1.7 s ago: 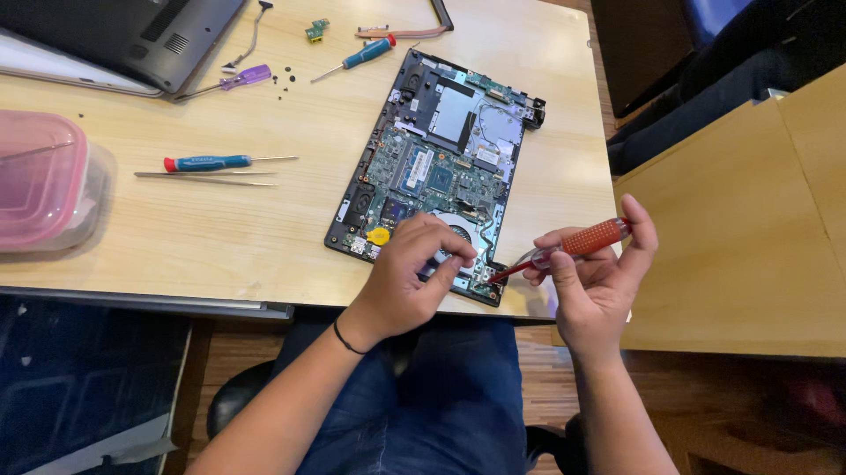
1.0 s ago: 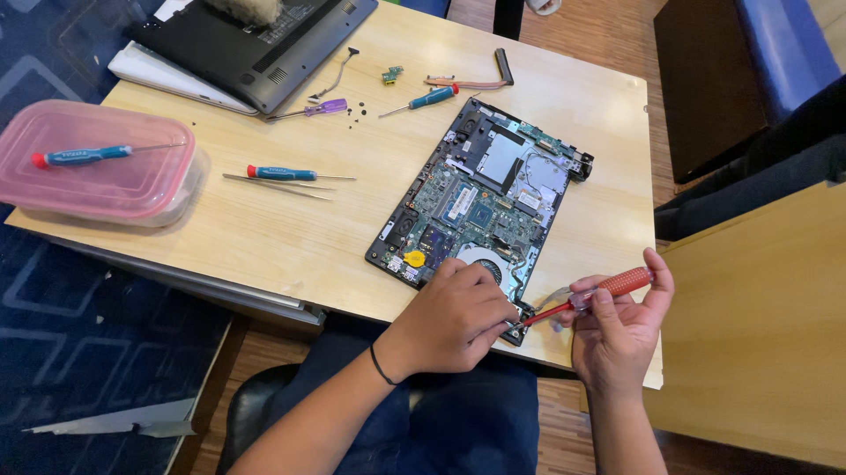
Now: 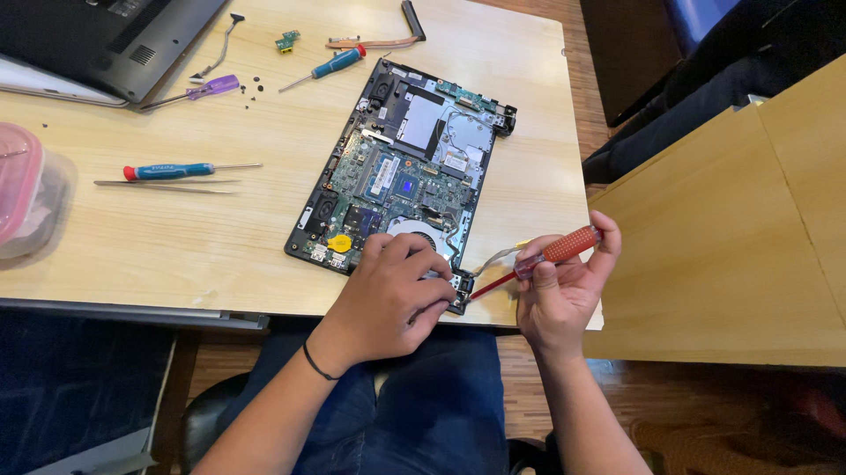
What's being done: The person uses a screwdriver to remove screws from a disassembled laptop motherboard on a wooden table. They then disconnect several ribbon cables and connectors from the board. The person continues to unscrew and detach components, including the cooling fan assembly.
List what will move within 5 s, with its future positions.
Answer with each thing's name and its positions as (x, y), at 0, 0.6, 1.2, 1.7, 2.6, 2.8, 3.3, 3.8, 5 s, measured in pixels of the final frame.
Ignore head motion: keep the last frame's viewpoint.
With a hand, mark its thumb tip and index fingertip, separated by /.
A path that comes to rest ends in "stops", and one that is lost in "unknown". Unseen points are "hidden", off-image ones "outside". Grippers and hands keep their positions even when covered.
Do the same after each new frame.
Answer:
red-handled screwdriver: (535, 264) (538, 266) (543, 268) (535, 272) (492, 287) (486, 292) (484, 300) (484, 299) (522, 246)
left hand: (446, 304)/(445, 302) (442, 303)/(439, 304) (443, 300)/(436, 303) (443, 302)/(439, 303) (439, 303)/(441, 300) (437, 302)/(442, 297) (437, 300)/(444, 297) (432, 297)/(442, 302) (444, 303)/(428, 298)
right hand: (542, 260)/(601, 217) (548, 265)/(611, 225) (548, 274)/(621, 230) (534, 279)/(604, 236) (486, 260)/(536, 282) (486, 273)/(530, 285) (559, 318)/(490, 318) (521, 306)/(497, 311) (538, 242)/(564, 213)

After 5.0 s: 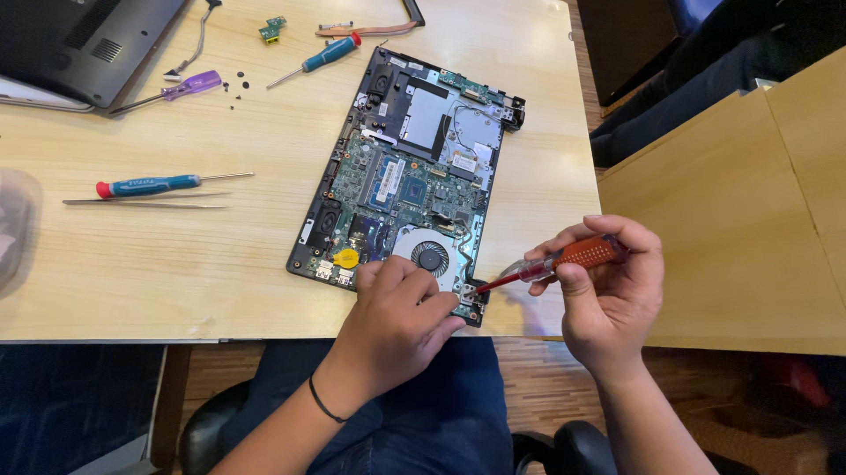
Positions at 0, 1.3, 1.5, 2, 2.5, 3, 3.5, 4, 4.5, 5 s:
red-handled screwdriver: (549, 265) (553, 137) (551, 138) (555, 132) (576, 114) (580, 120) (525, 93) (406, 162) (394, 158) (383, 174)
open laptop chassis with motherboard: (407, 183) (413, 188) (415, 186) (413, 184) (412, 168) (424, 190) (426, 158) (434, 147) (421, 140) (421, 140)
left hand: (459, 319)/(442, 316) (417, 200)/(426, 156) (428, 204)/(438, 160) (425, 210)/(442, 164) (420, 191)/(439, 151) (417, 192)/(449, 170) (410, 153)/(437, 130) (374, 126)/(383, 118) (368, 112)/(386, 111) (368, 161)/(398, 158)
right hand: (567, 262)/(594, 228) (586, 79)/(591, 70) (593, 75)/(586, 68) (601, 74)/(585, 65) (630, 91)/(623, 84) (621, 81)/(632, 80) (561, 28)/(576, 7) (410, 153)/(427, 104) (409, 150)/(426, 107) (361, 181)/(398, 170)

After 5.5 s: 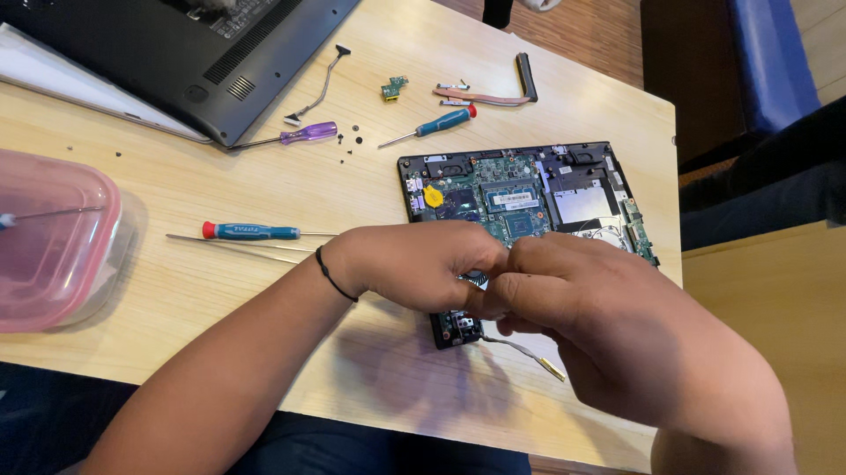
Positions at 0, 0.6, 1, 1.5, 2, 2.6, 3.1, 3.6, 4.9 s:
red-handled screwdriver: (486, 293) (496, 294) (503, 293) (507, 289) (506, 290) (564, 272) (526, 299) (526, 304) (521, 293)
left hand: (494, 317)/(493, 325) (501, 337)/(504, 299) (489, 315)/(508, 294) (512, 331)/(529, 292) (496, 330)/(511, 303) (468, 320)/(480, 303) (356, 187)/(379, 186) (343, 178)/(365, 162) (521, 324)/(513, 291)
right hand: (535, 305)/(484, 316) (502, 323)/(506, 283) (498, 304)/(504, 281) (513, 300)/(522, 289) (494, 306)/(518, 281) (585, 269)/(587, 261) (533, 291)/(555, 308) (534, 296)/(559, 313) (517, 293)/(542, 296)

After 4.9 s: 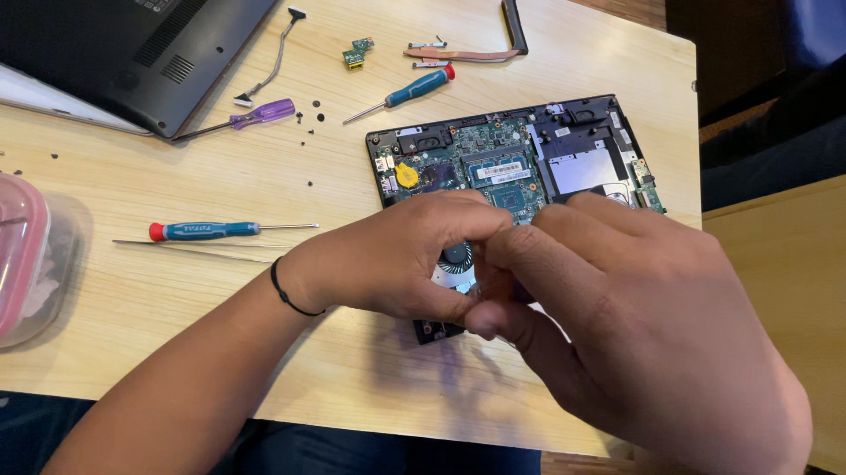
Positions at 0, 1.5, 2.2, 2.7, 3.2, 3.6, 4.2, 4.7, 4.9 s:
red-handled screwdriver: (484, 290) (504, 295) (551, 269) (495, 308) (485, 304) (484, 299) (477, 319) (469, 308) hidden
left hand: (496, 320)/(489, 281) (498, 319)/(507, 302) (418, 260)/(413, 257) (369, 192)/(337, 183) (442, 212)/(427, 209) (479, 338)/(473, 326) (477, 352)/(467, 327) (477, 333)/(483, 330) (479, 312)/(497, 316)
right hand: (476, 291)/(511, 291) (552, 284)/(519, 284) (521, 305)/(533, 293) (503, 311)/(525, 313) (498, 309)/(499, 301) (484, 313)/(490, 295) (476, 336)/(482, 314) (468, 332)/(520, 335) (562, 311)/(508, 309)

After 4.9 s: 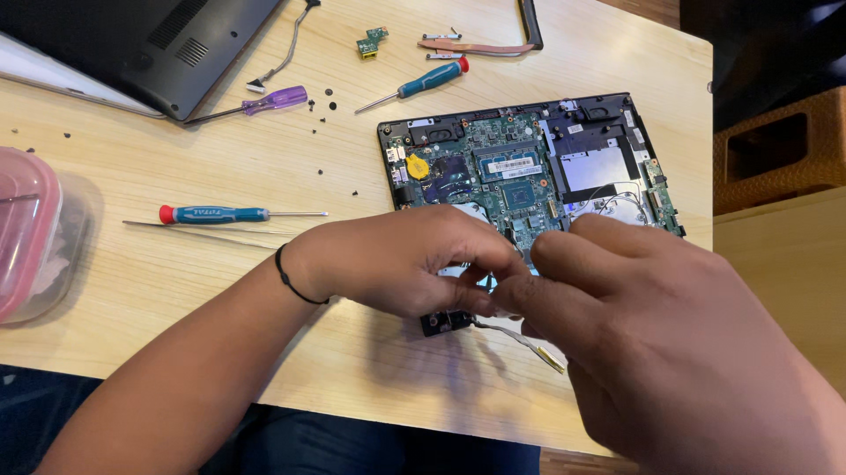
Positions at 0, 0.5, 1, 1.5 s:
left hand: (491, 306)/(509, 311) (495, 336)/(510, 295) (491, 320)/(495, 304) (484, 326)/(512, 310)
right hand: (577, 308)/(522, 303) (525, 286)/(518, 306) (571, 291)/(491, 283) (467, 315)/(475, 263)

